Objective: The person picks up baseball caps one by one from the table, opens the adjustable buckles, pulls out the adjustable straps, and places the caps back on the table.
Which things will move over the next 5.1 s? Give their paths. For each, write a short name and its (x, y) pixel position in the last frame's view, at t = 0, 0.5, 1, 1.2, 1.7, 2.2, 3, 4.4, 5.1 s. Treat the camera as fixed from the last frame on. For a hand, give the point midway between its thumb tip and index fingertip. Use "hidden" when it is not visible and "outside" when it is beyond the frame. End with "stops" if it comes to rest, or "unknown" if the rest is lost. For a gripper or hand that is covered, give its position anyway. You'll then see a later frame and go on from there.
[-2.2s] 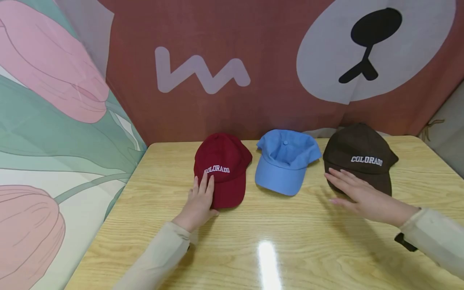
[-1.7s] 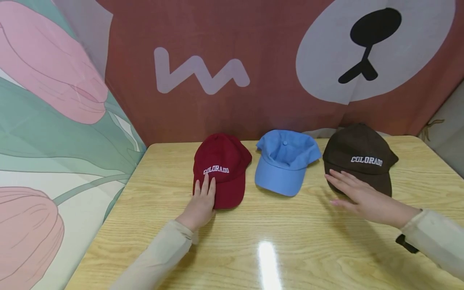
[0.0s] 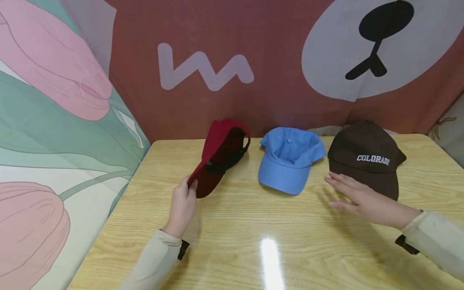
red baseball cap: (220, 155) (225, 156) (231, 157) (231, 155) (237, 156) (244, 157) (252, 158) (267, 160) (280, 160)
left hand: (199, 179) (202, 180) (205, 181) (206, 181) (211, 182) (217, 184) (222, 188) (234, 193) (243, 196)
right hand: (330, 192) (330, 193) (329, 192) (328, 191) (324, 189) (319, 188) (312, 186) (311, 178) (314, 159)

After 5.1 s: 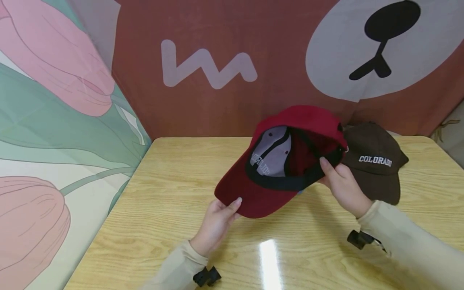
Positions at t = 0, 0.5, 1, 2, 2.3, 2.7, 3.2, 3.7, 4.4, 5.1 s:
red baseball cap: (283, 160) (287, 160) (287, 171) (307, 168) (314, 160) (318, 163) (317, 168) (311, 168) (309, 171) (308, 175)
left hand: (244, 195) (253, 205) (259, 207) (261, 207) (268, 204) (284, 194) (302, 169) (303, 156) (304, 154) (297, 136)
right hand: (317, 159) (328, 144) (339, 141) (345, 120) (347, 117) (346, 119) (340, 125) (327, 130) (316, 139) unknown

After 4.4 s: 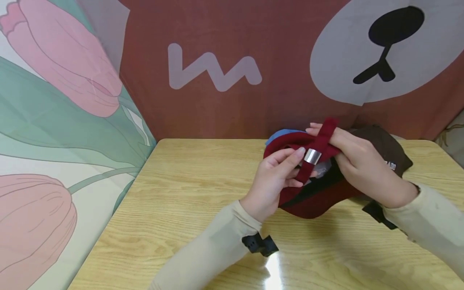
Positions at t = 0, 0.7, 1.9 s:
red baseball cap: (313, 172) (311, 176) (333, 169)
left hand: (308, 155) (301, 138) (310, 172)

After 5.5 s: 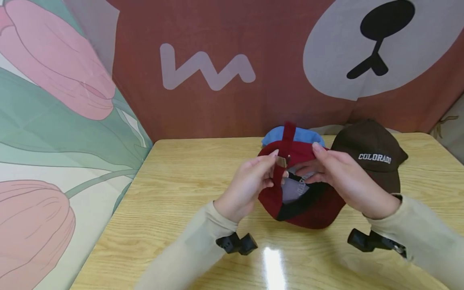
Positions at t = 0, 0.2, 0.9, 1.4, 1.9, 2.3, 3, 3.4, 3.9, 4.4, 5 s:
red baseball cap: (302, 183) (295, 180) (294, 182) (293, 178) (296, 173) (285, 177) (285, 177) (291, 179) stops
left hand: (283, 160) (284, 150) (285, 137) (282, 127) (279, 131) (276, 125) (281, 130) (282, 135) (281, 137) stops
right hand: (304, 153) (307, 155) (298, 139) (297, 131) (303, 123) (309, 127) (312, 135) (313, 137) stops

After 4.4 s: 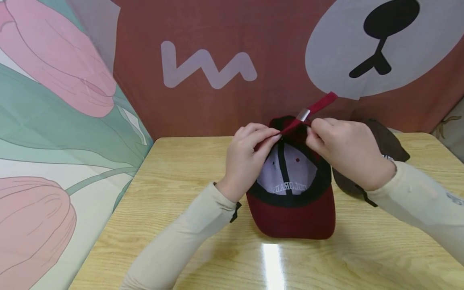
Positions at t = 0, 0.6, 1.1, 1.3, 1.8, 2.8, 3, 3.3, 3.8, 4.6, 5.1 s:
red baseball cap: (291, 179) (292, 181) (289, 183) (295, 183) (290, 178) (292, 182) (292, 181) (291, 182) (291, 185) (290, 188) (293, 185)
left hand: (282, 136) (281, 137) (281, 138) (281, 139) (283, 141) (283, 146) (282, 145) (281, 145) (281, 141) (284, 144) (283, 145)

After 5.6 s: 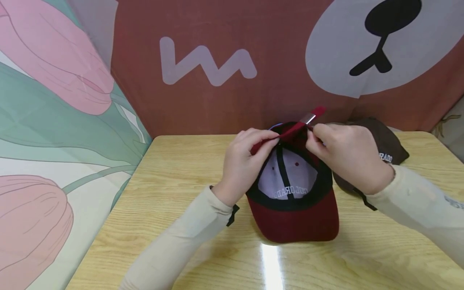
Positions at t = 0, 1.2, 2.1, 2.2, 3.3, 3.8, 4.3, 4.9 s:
red baseball cap: (292, 183) (293, 184) (293, 183) (293, 182) (293, 183) (292, 183) (293, 175) (293, 166)
left hand: (281, 139) (281, 143) (279, 143) (279, 143) (274, 145) (269, 143) (263, 145) (259, 148)
right hand: (321, 140) (324, 142) (325, 140) (325, 139) (327, 138) (330, 137) (322, 131) (318, 127)

